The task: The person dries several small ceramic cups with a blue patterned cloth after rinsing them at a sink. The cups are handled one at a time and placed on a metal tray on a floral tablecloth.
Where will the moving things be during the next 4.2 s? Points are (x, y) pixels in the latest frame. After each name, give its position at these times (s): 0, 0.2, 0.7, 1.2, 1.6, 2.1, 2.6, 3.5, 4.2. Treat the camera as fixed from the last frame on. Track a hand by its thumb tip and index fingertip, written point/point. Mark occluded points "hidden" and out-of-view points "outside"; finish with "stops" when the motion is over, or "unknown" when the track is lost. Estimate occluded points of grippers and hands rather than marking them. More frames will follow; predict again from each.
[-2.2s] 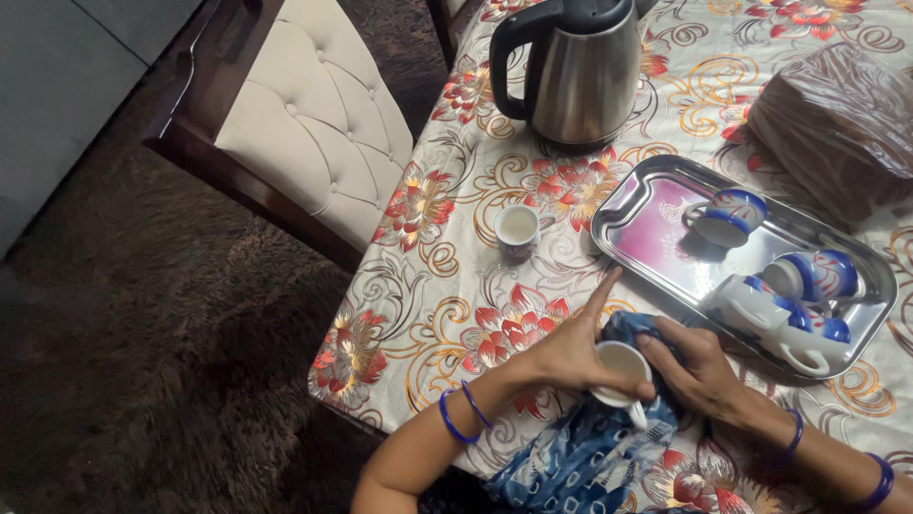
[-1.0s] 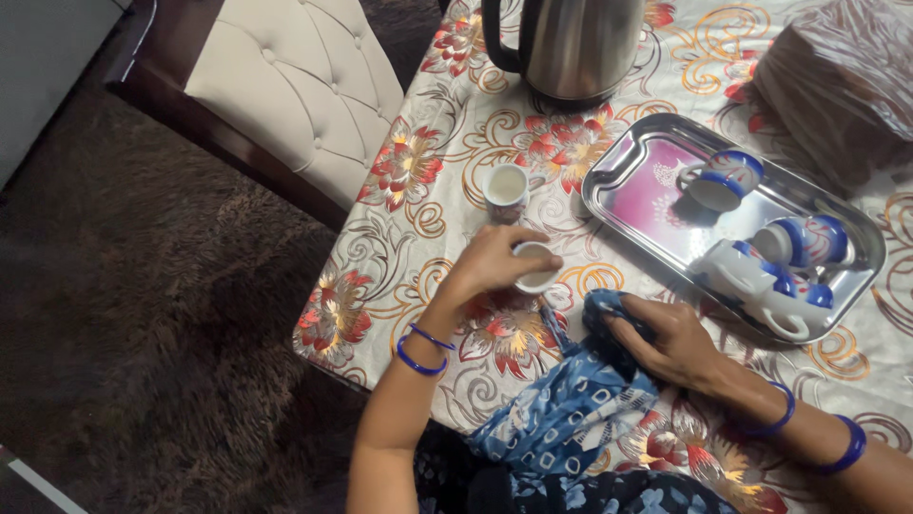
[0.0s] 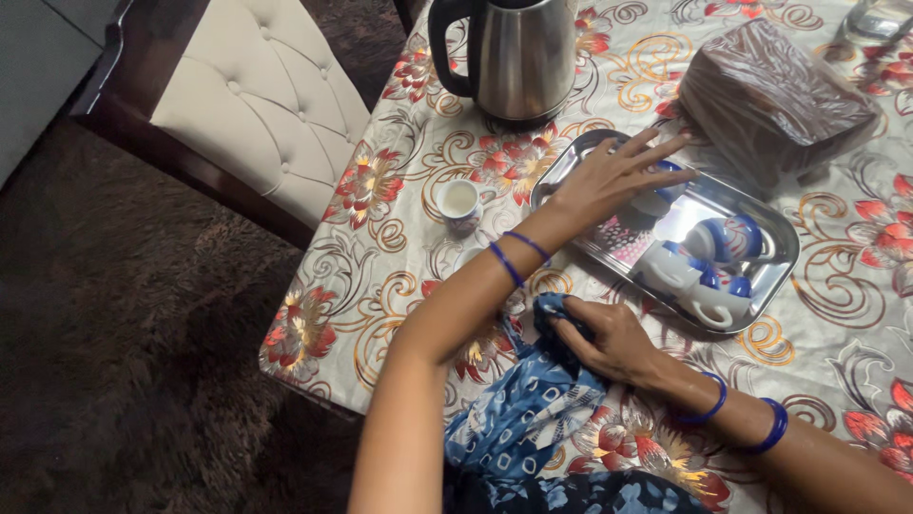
blue and white ceramic cup: (658, 191) (664, 189) (613, 194) (544, 274) (546, 322) (565, 294) (571, 305) (544, 320) (550, 323)
blue patterned cloth: (531, 398) (538, 397) (537, 383) (527, 381) (517, 410) (525, 401) (551, 396) (518, 415) (552, 411)
left hand: (640, 183)/(693, 169) (665, 178)/(697, 175) (591, 197)/(617, 153) (544, 305)/(555, 243) (534, 345)/(549, 308) (545, 305)/(575, 262) (570, 294)/(593, 278) (574, 331)/(556, 304) (574, 362)/(565, 301)
right hand: (558, 325)/(558, 317) (559, 325)/(562, 318) (590, 290)/(589, 274) (576, 300)/(587, 276) (561, 342)/(566, 326) (566, 334)/(555, 315) (582, 342)/(574, 327) (577, 353)/(580, 346) (578, 363)/(569, 352)

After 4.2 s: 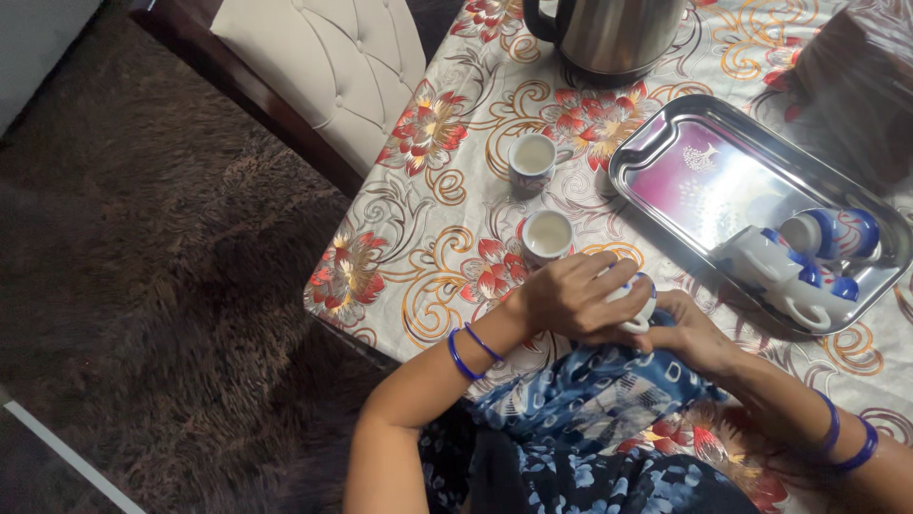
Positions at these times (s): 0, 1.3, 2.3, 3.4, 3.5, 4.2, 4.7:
left hand: (648, 347)/(649, 282) (639, 330)/(633, 280) (646, 319)/(634, 263) (638, 320)/(634, 264) (641, 322)/(638, 269) (637, 318)/(633, 261) (634, 321)/(629, 260)

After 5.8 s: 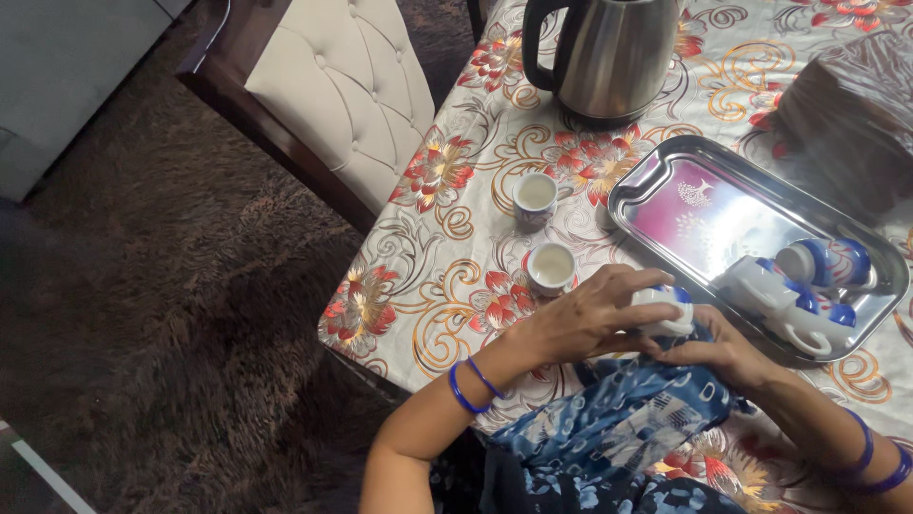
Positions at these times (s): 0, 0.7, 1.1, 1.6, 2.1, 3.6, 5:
blue and white ceramic cup: (662, 311) (660, 314) (635, 334) (639, 309) (622, 298) (629, 297) (623, 308)
blue patterned cloth: (625, 414) (607, 422) (595, 421) (622, 412) (611, 394) (603, 399) (629, 404)
left hand: (652, 356)/(675, 317) (623, 362)/(678, 293) (633, 366)/(669, 305) (633, 328)/(681, 310) (642, 319)/(619, 264) (623, 298)/(610, 281) (618, 296)/(616, 277)
right hand: (671, 358)/(650, 339) (663, 356)/(651, 335) (648, 364)/(642, 343) (647, 365)/(630, 346) (653, 369)/(688, 322) (644, 350)/(658, 312) (671, 349)/(654, 338)

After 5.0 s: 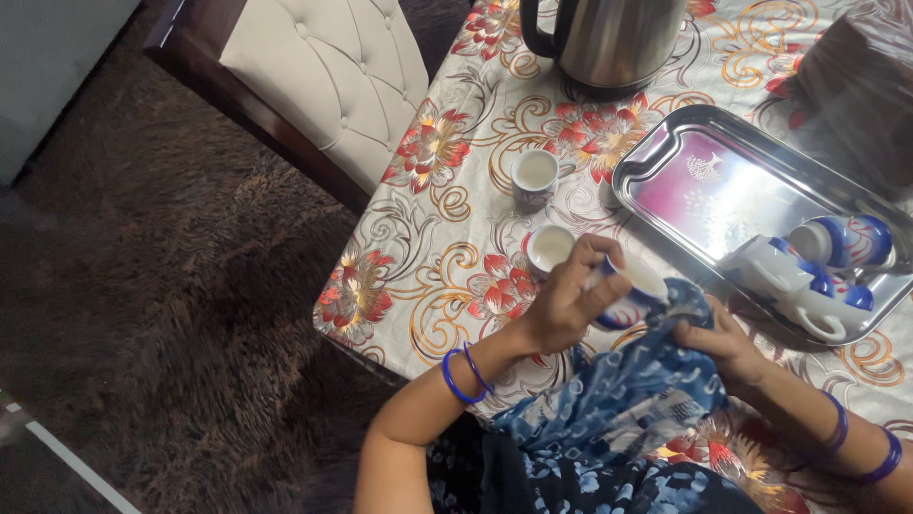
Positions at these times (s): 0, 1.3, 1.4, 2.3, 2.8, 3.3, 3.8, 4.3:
blue and white ceramic cup: (625, 291) (638, 271) (634, 268) (644, 286) (646, 267) (660, 284) (658, 288) (648, 287)
blue patterned cloth: (635, 385) (618, 387) (619, 383) (610, 380) (608, 377) (615, 386) stops
left hand: (620, 280)/(617, 259) (644, 301)/(625, 232) (646, 296)/(625, 232) (632, 278)/(635, 245) (619, 263)/(646, 233) (634, 287)/(658, 246) (635, 277)/(642, 242) (669, 333)/(642, 251)
right hand: (677, 329)/(660, 318) (669, 334)/(678, 301) (671, 332)/(684, 294) (694, 288)/(682, 260) (661, 324)/(659, 312) (716, 289)/(710, 254) (706, 276)/(679, 256) (703, 286)/(687, 258)

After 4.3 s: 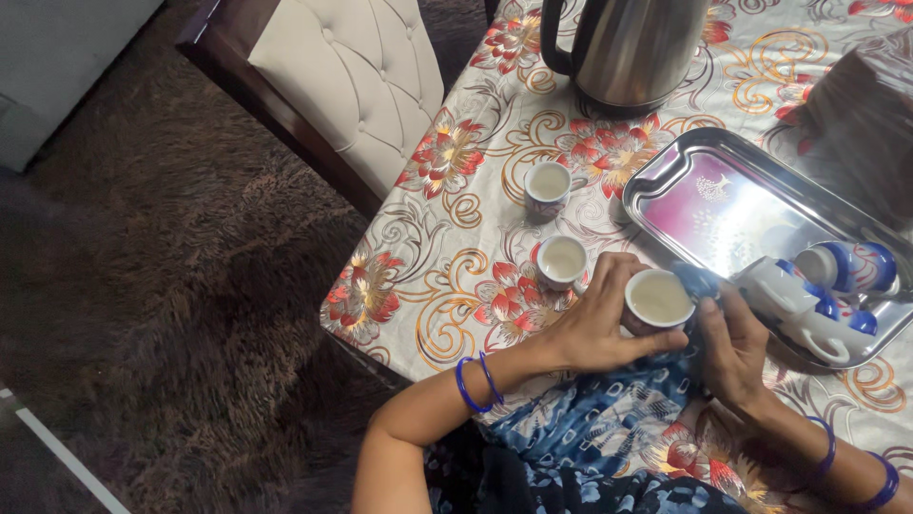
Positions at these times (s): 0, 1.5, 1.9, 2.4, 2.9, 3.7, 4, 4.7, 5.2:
blue and white ceramic cup: (658, 303) (650, 303) (646, 303) (638, 310) (613, 342) (615, 342) (615, 344) (623, 354) (632, 356)
blue patterned cloth: (625, 400) (622, 404) (625, 402) (629, 396) (575, 411) (586, 401) (570, 416) (572, 425) (600, 423)
left hand: (677, 349)/(653, 267) (670, 349)/(653, 269) (654, 342)/(647, 260) (646, 349)/(651, 270) (622, 376)/(644, 321) (624, 373)/(642, 310) (621, 379)/(637, 321) (623, 382)/(630, 334) (623, 376)/(638, 325)
right hand: (711, 306)/(696, 277) (690, 305)/(656, 306) (685, 307)/(647, 304) (729, 294)/(681, 290) (637, 395)/(617, 353) (652, 358)/(671, 351) (645, 391)/(639, 357) (638, 399)/(615, 369) (645, 376)/(625, 363)

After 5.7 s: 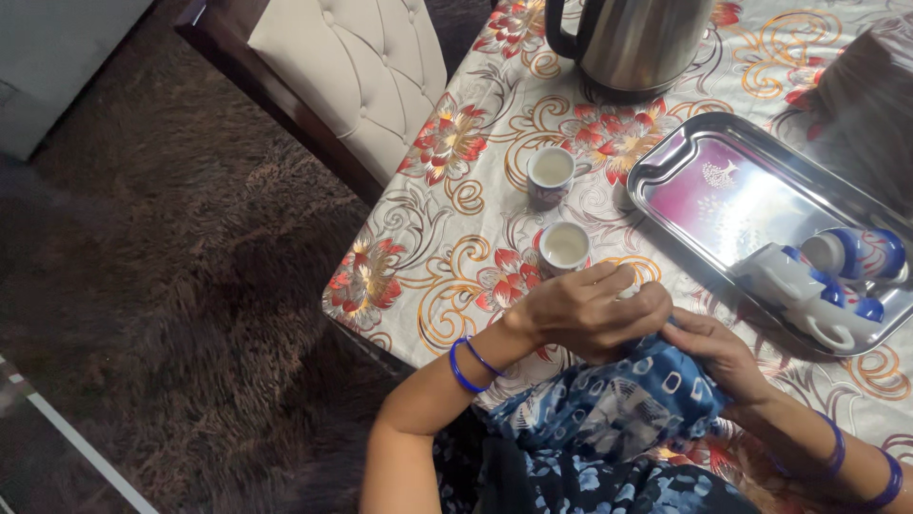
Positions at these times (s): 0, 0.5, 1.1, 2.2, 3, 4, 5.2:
blue and white ceramic cup: (628, 307) (561, 228) (472, 177) (471, 185) stops
blue and white ceramic cup: (551, 174) (551, 174) (551, 174) (556, 171) (632, 345) (634, 317) (564, 301)
blue patterned cloth: (625, 404) (622, 392) (609, 373) (610, 373) (574, 409) (602, 394) (619, 377)
left hand: (636, 322)/(659, 298) (584, 241)/(562, 200) (500, 187)/(455, 155) (567, 192)/(546, 134) (614, 360)/(644, 303) (641, 308)/(664, 307) (611, 322)/(597, 255)
right hand: (670, 327)/(640, 323) (674, 339)/(643, 324) (670, 300)/(639, 287) (663, 298)/(667, 270) (646, 352)/(666, 342) (673, 309)/(648, 307) (695, 302)/(656, 293)

